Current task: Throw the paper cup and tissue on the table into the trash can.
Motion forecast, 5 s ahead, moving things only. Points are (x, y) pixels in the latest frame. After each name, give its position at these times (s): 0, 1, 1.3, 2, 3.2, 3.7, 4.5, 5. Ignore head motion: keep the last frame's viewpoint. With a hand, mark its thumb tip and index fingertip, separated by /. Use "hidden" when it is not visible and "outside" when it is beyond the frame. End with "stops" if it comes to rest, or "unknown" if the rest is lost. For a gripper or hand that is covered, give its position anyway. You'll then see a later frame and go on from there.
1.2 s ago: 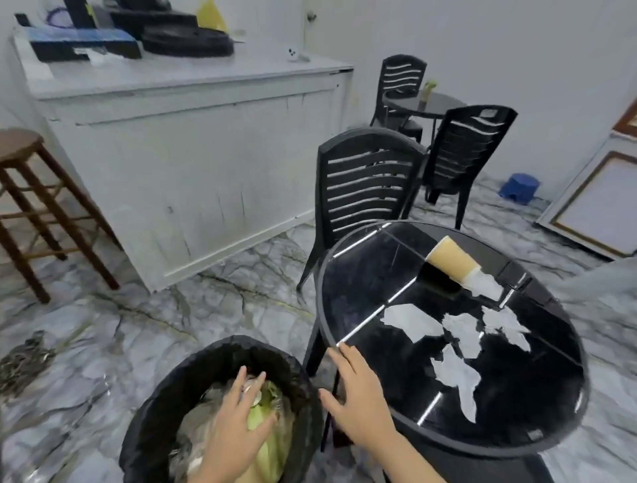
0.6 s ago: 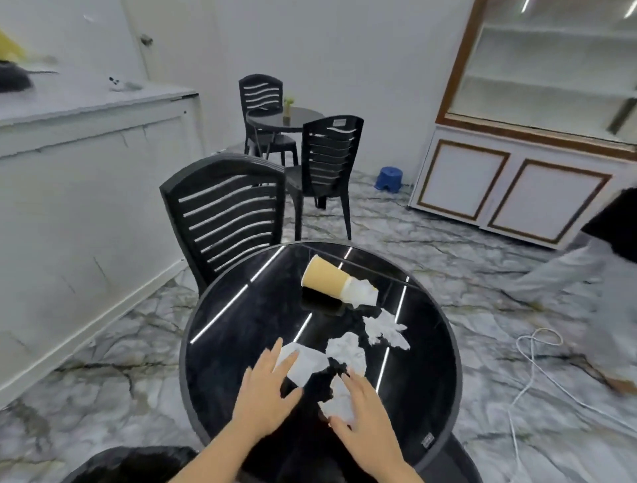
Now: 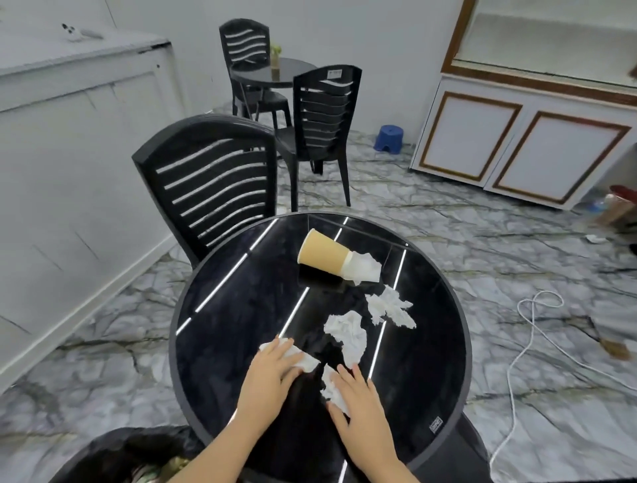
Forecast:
flat white tissue: (301, 359) outside outside hidden hidden hidden hidden hidden
long white tissue: (332, 389) outside outside outside stops
crumpled white tissue: (347, 334) (347, 334) (347, 334) (347, 334) (347, 334) (345, 329) (159, 381) outside
ragged white tissue: (389, 308) (389, 308) (389, 308) (389, 308) (389, 308) (376, 304) (227, 338) outside
left hand: (300, 365)/(306, 359) outside outside outside (371, 334)/(364, 300) (356, 328)/(350, 306) (166, 382)/(163, 358) outside
right hand: (330, 401)/(328, 367) outside outside outside (378, 307)/(392, 281) (369, 309)/(379, 287) (240, 346)/(228, 330) outside

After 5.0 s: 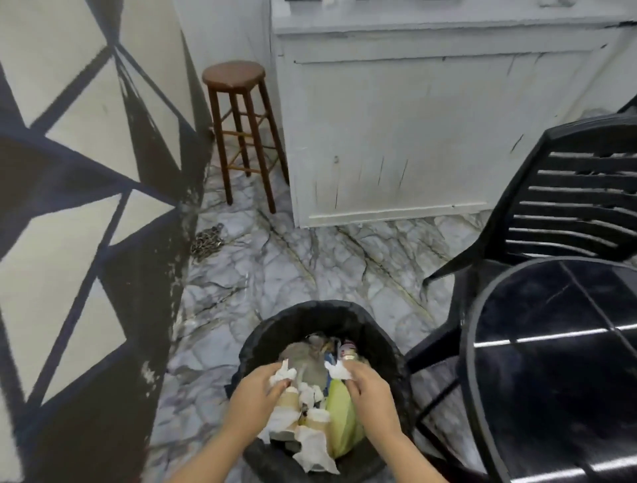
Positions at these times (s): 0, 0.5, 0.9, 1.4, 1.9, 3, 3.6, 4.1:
yellow paper cup: outside outside outside outside outside outside outside (623, 314)
crumpled white tissue: (283, 374) (277, 410) (275, 411) hidden hidden hidden hidden hidden
ragged white tissue: (338, 370) (303, 425) (301, 400) hidden hidden hidden hidden hidden
left hand: (287, 378)/(281, 362) (288, 419)/(274, 384) (279, 380)/(270, 355) (374, 329)/(370, 303) outside outside outside outside/(627, 292)
right hand: (348, 379)/(341, 358) (294, 441)/(311, 400) (305, 403)/(327, 364) (420, 358)/(447, 325) outside outside outside outside

